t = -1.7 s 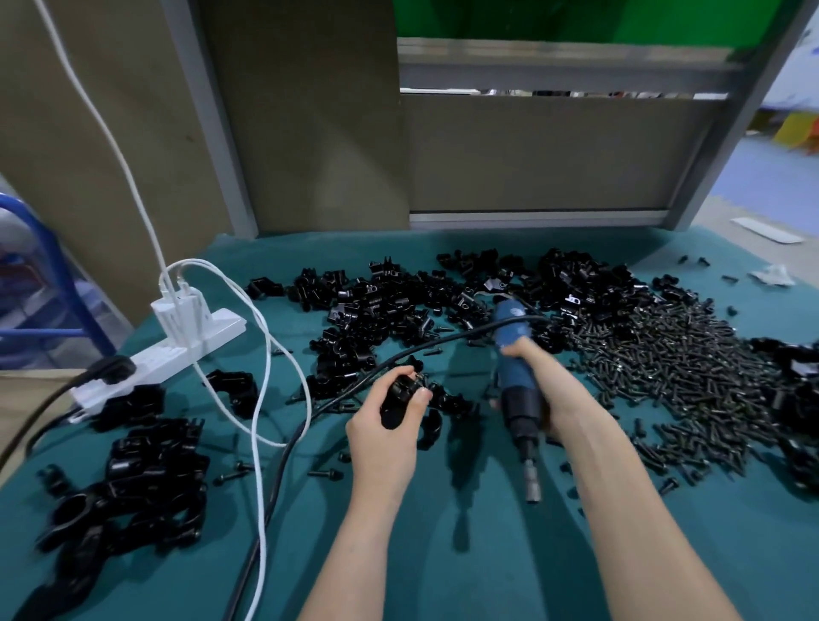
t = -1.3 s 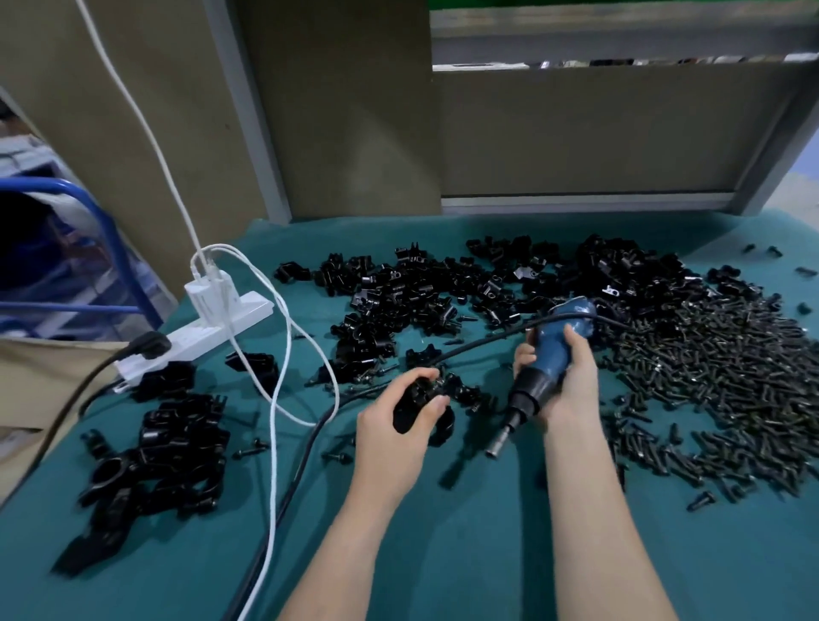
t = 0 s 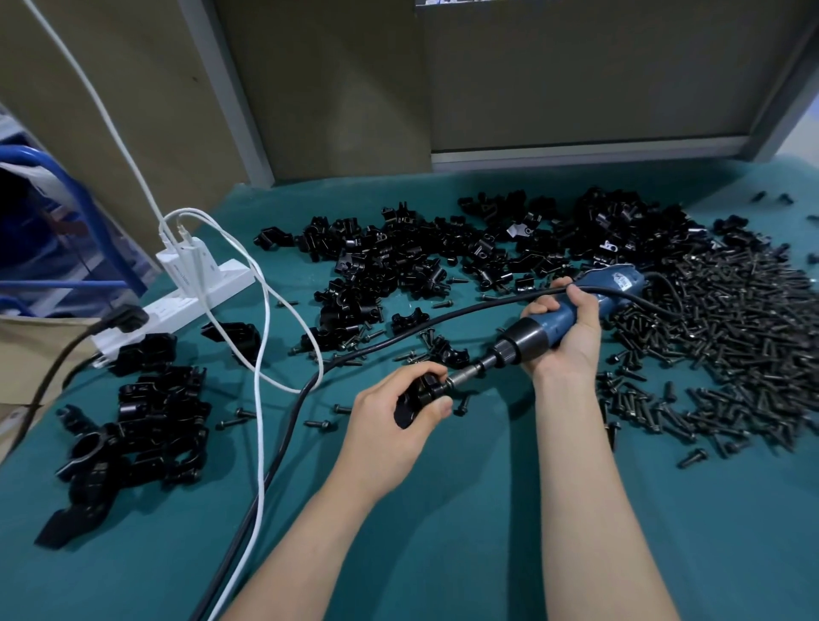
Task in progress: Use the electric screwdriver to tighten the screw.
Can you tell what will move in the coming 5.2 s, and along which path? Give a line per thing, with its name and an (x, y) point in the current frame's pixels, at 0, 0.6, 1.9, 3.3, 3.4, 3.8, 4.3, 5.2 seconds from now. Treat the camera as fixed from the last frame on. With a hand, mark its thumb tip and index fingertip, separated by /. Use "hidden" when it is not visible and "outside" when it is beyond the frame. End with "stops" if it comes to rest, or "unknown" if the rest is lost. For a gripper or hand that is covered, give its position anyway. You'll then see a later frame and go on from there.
left hand: (448, 400)/(452, 377) (446, 399)/(449, 370) (423, 399)/(444, 367) (439, 392)/(444, 351) (439, 393)/(438, 345) (431, 399)/(448, 368) (427, 397)/(436, 374) (389, 361)/(414, 385)
right hand: (556, 281)/(559, 285) (555, 283)/(559, 285) (557, 281)/(564, 275) (572, 291)/(569, 281) (571, 291)/(569, 282) (575, 291)/(576, 280) stops

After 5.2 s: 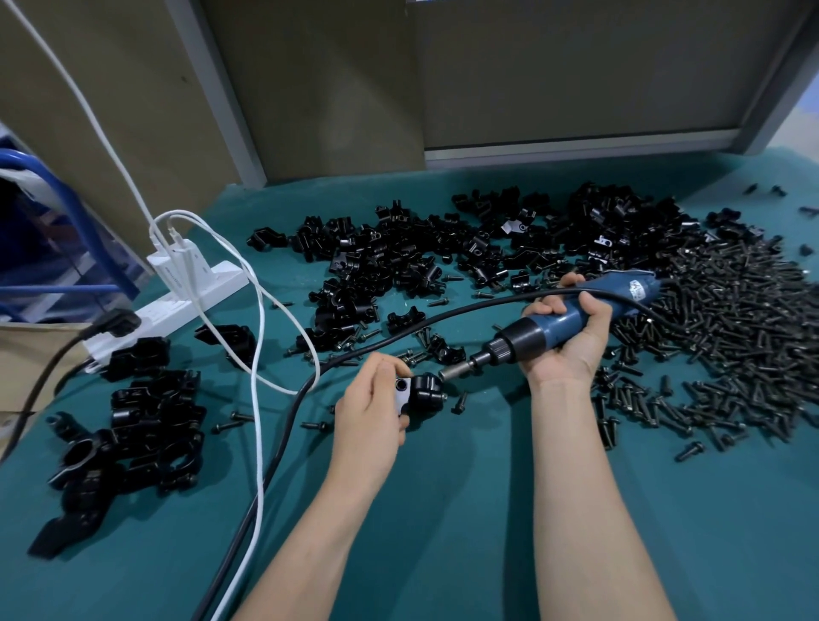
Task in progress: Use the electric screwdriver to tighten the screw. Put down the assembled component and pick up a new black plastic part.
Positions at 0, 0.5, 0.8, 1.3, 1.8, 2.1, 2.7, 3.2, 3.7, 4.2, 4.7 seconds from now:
blue electric screwdriver: (550, 330) (550, 330) (550, 331) (543, 333) (542, 329) (540, 330) (521, 333) (508, 331) (520, 320) (518, 321) (510, 334)
black clamp assembly with screws: (421, 394) (418, 399) (428, 393) (418, 382) (418, 385) (418, 383) (50, 404) (136, 366) hidden hidden hidden
black plastic clamp body: hidden hidden hidden hidden hidden hidden hidden hidden hidden (398, 237) (422, 327)
left hand: (385, 361)/(411, 385) (428, 378)/(418, 392) (407, 366)/(416, 386) (393, 358)/(400, 385) (390, 360)/(398, 390) (385, 357)/(391, 391) (91, 387)/(88, 381) (155, 357)/(163, 322) (387, 254)/(390, 231) (416, 228)/(419, 237) (413, 302)/(437, 306)
right hand: (573, 291)/(574, 278) (569, 290)/(570, 279) (573, 291)/(570, 281) (570, 293)/(568, 282) (572, 291)/(573, 278) (573, 289)/(568, 273) (604, 293)/(598, 291) (516, 285)/(536, 283) (513, 291)/(559, 277) (493, 302)/(538, 276) (508, 296)/(526, 284)

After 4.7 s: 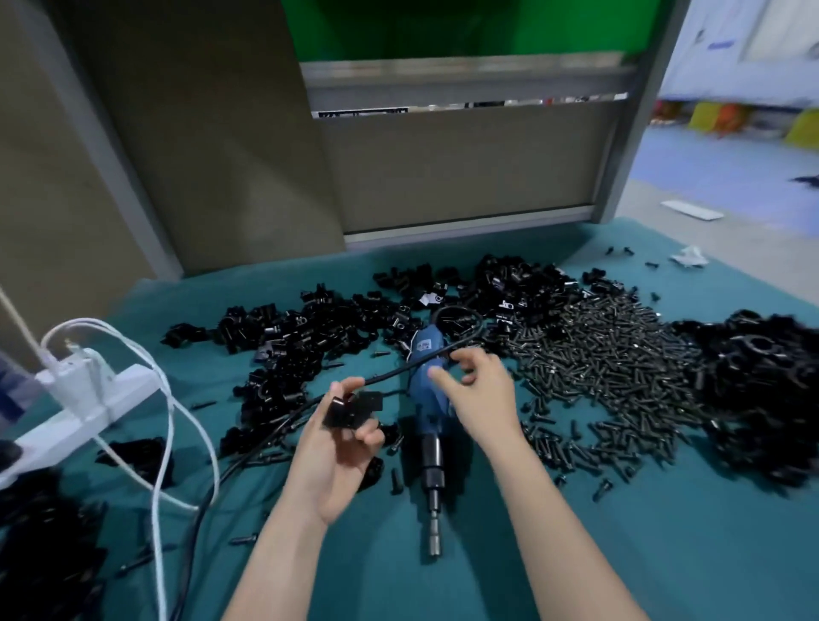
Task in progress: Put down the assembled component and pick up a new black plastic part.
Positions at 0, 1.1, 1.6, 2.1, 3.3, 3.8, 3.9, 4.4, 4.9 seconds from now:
black plastic clamp body: (352, 410) (352, 421) (386, 458) (379, 465) (400, 466) (428, 482) (429, 480) (428, 465) (433, 455)
black plastic clamp cap: hidden (514, 307) (409, 453) (405, 458) (427, 479) (437, 502) (437, 500) (438, 483) (442, 471)
left hand: (341, 386)/(364, 388) (379, 411)/(378, 408) (422, 485)/(406, 425) (411, 486)/(396, 397) (418, 464)/(430, 431) (428, 468)/(452, 443) (426, 464)/(447, 442) (418, 455)/(430, 433) (420, 438)/(431, 420)
right hand: (430, 367)/(445, 353) (503, 311)/(513, 294) (418, 474)/(403, 436) (407, 494)/(399, 438) (450, 490)/(429, 463) (443, 498)/(392, 478) (443, 492)/(393, 477) (446, 471)/(400, 459) (442, 460)/(410, 452)

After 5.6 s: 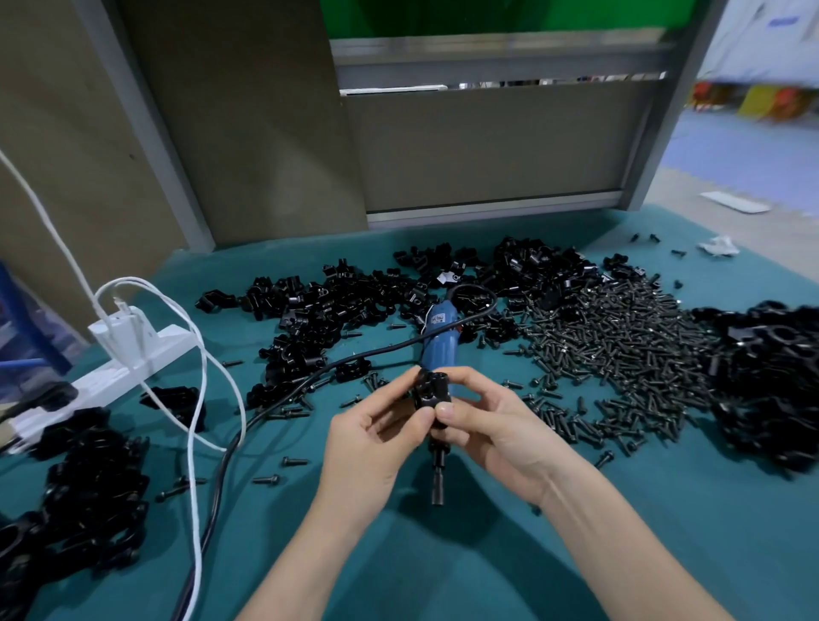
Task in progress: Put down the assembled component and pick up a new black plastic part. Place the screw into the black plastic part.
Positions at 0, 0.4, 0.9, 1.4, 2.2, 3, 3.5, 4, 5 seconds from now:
black plastic clamp body: (427, 391) (385, 392) (376, 408) (388, 413) (389, 417) (387, 416) (383, 418) (394, 418) (391, 426)
black plastic clamp cap: (436, 391) (392, 392) (383, 409) (398, 414) (401, 419) (397, 425) (394, 427) (407, 428) hidden
dark metal screw: hidden hidden hidden hidden hidden (573, 343) (565, 316) (407, 394) (400, 418)
left hand: (429, 416)/(424, 377) (383, 408)/(381, 391) (371, 407)/(381, 410) (384, 423)/(384, 417) (385, 421)/(388, 395) (387, 422)/(380, 395) (388, 426)/(378, 395) (404, 434)/(393, 406) (407, 439)/(398, 410)
right hand: (433, 414)/(425, 380) (385, 403)/(395, 388) (372, 423)/(362, 383) (386, 432)/(365, 390) (385, 426)/(362, 389) (575, 350)/(574, 336) (565, 321)/(563, 315) (417, 401)/(410, 394) (404, 419)/(400, 415)

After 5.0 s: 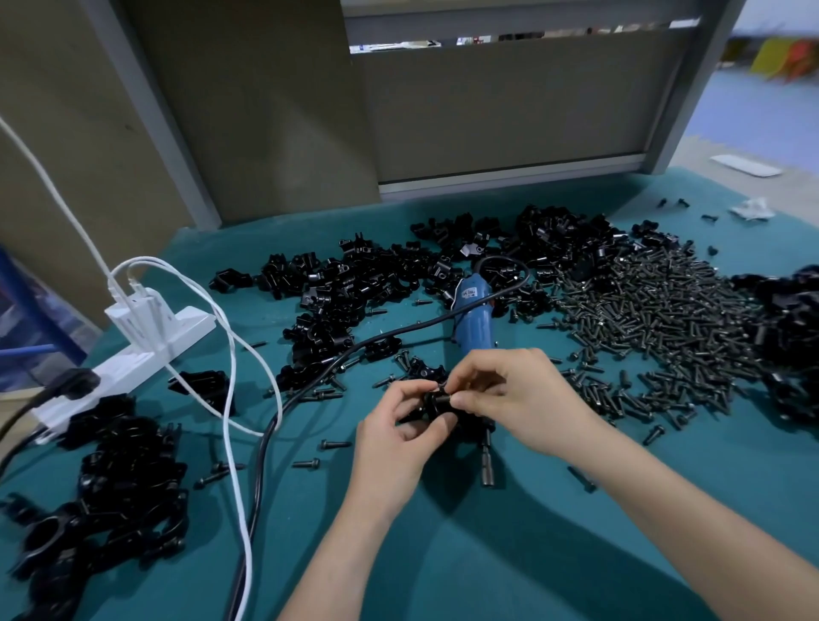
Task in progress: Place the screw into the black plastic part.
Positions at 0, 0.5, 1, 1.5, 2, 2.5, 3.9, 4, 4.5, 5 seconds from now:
black plastic clamp body: (434, 406) (436, 410) (431, 407) (423, 394) (421, 396) (419, 393) (411, 396) (411, 398) (408, 386) (356, 380)
black plastic clamp cap: hidden hidden hidden (432, 404) (431, 406) (430, 403) hidden hidden hidden (366, 392)
left hand: (450, 419)/(440, 389) (458, 424)/(449, 394) (444, 419)/(449, 386) (435, 400)/(424, 370) (433, 399)/(421, 371) (431, 399)/(421, 377) (438, 398)/(428, 374) (436, 399)/(428, 377) (430, 403)/(413, 367) (352, 379)/(340, 362)
right hand: (451, 399)/(447, 395) (454, 406)/(458, 406) (451, 393)/(457, 393) (651, 304)/(643, 293) (709, 305)/(682, 297) (714, 300)/(677, 291) (408, 364)/(421, 373) (404, 375)/(416, 375) (424, 375)/(427, 378) (442, 375)/(440, 371)

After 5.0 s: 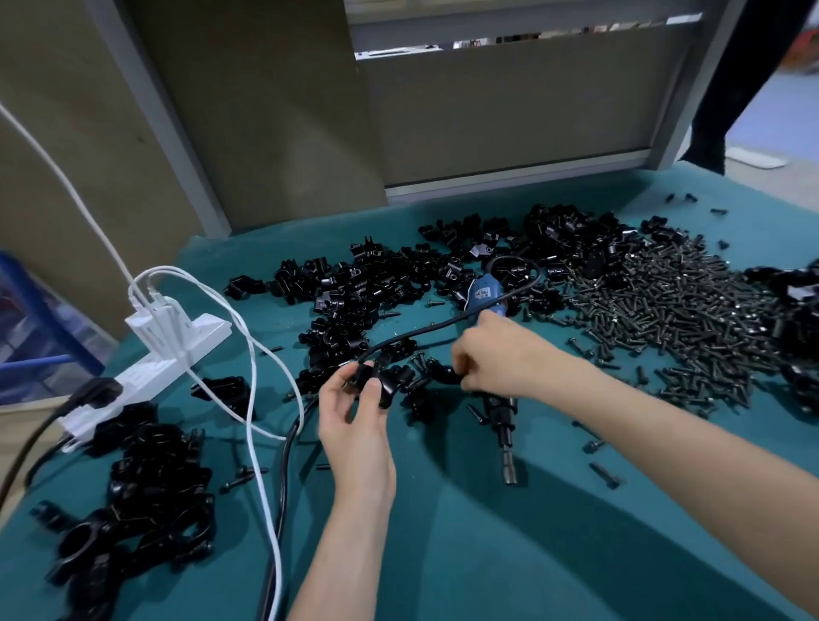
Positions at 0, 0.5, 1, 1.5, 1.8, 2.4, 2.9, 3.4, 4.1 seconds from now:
black plastic clamp body: (375, 383) (387, 378) (390, 381) (397, 382) (401, 379) (409, 377) (419, 376) (438, 384) (445, 391)
black plastic clamp cap: (385, 394) (394, 394) (402, 393) (411, 393) (415, 391) (424, 388) (433, 386) (451, 389) (455, 399)
left hand: (371, 381)/(359, 365) (387, 379)/(375, 359) (394, 384)/(381, 361) (402, 386)/(383, 359) (407, 388)/(391, 357) (417, 390)/(403, 355) (416, 380)/(405, 352) (417, 387)/(419, 367) (425, 390)/(428, 376)
right hand: (460, 375)/(457, 371) (475, 400)/(475, 392) (480, 405)/(472, 390) (438, 364)/(435, 363) (430, 364)/(435, 378) (429, 360)/(439, 375) (426, 352)/(429, 365) (443, 346)/(434, 354) (441, 356)/(437, 365)

